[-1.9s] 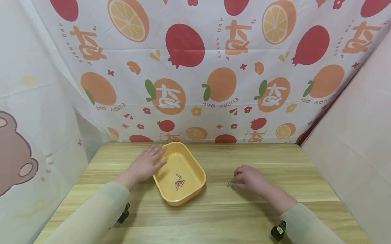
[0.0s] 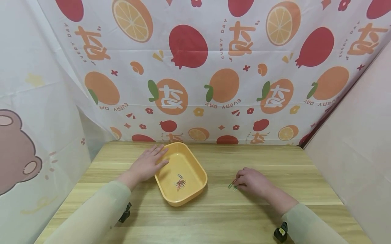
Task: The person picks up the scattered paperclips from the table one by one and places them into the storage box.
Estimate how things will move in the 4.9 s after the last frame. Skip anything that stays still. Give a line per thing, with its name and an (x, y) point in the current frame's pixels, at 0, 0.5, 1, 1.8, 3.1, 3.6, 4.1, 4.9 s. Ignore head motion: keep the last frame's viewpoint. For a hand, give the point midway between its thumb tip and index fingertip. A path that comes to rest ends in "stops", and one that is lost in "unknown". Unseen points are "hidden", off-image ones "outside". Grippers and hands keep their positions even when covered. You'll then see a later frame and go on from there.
green paperclip: (236, 186) (233, 183) (225, 176) (198, 171) (182, 181) (184, 183) stops
right hand: (226, 188) (223, 184) (216, 177) (190, 172) (173, 182) (171, 178) (174, 172) (198, 171)

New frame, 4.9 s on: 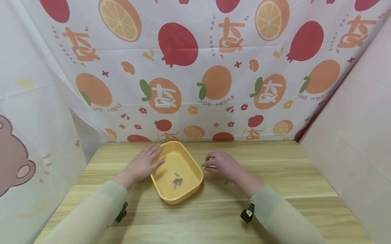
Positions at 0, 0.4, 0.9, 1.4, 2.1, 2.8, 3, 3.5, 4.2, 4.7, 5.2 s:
red paperclip: hidden hidden (230, 177) (230, 177) (230, 178) (229, 177) (228, 176) (225, 173) (213, 166) (200, 166) (182, 175)
right hand: (194, 169) (213, 173) (221, 177) (220, 179) (220, 180) (220, 178) (219, 177) (216, 174) (204, 168) (190, 166) (173, 175)

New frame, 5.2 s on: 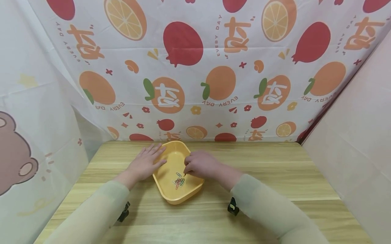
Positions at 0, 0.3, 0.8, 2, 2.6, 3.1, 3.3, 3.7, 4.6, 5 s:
red paperclip: (185, 175) (179, 179) (179, 181) (179, 181) hidden hidden hidden hidden hidden hidden
right hand: (175, 175) (170, 178) (168, 180) (184, 171) (210, 176) (225, 180) stops

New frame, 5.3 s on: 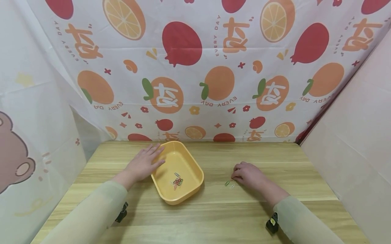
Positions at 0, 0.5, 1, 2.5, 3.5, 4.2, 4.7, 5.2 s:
orange paperclip: (233, 178) (232, 177) (229, 173) (184, 173) (176, 179) (178, 181) hidden hidden
right hand: (223, 180) (223, 179) (219, 174) (175, 174) (165, 180) (170, 175) (181, 170) (201, 172)

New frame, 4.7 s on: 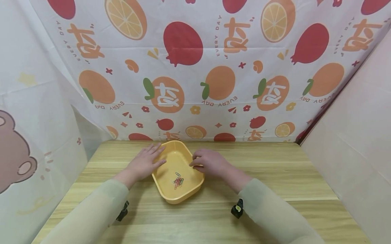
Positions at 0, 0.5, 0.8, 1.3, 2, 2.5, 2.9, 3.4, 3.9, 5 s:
right hand: (182, 169) (201, 171) (213, 177) (222, 186) (223, 188) stops

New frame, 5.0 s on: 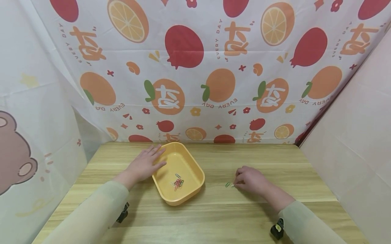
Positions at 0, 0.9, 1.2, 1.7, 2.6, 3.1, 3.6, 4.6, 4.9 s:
white paperclip: (233, 186) (221, 176) (211, 172) (195, 171) (177, 176) (177, 177) (174, 183) stops
right hand: (225, 187) (213, 177) (203, 174) (185, 173) (167, 177) (167, 178) (171, 175) (197, 172) (206, 178)

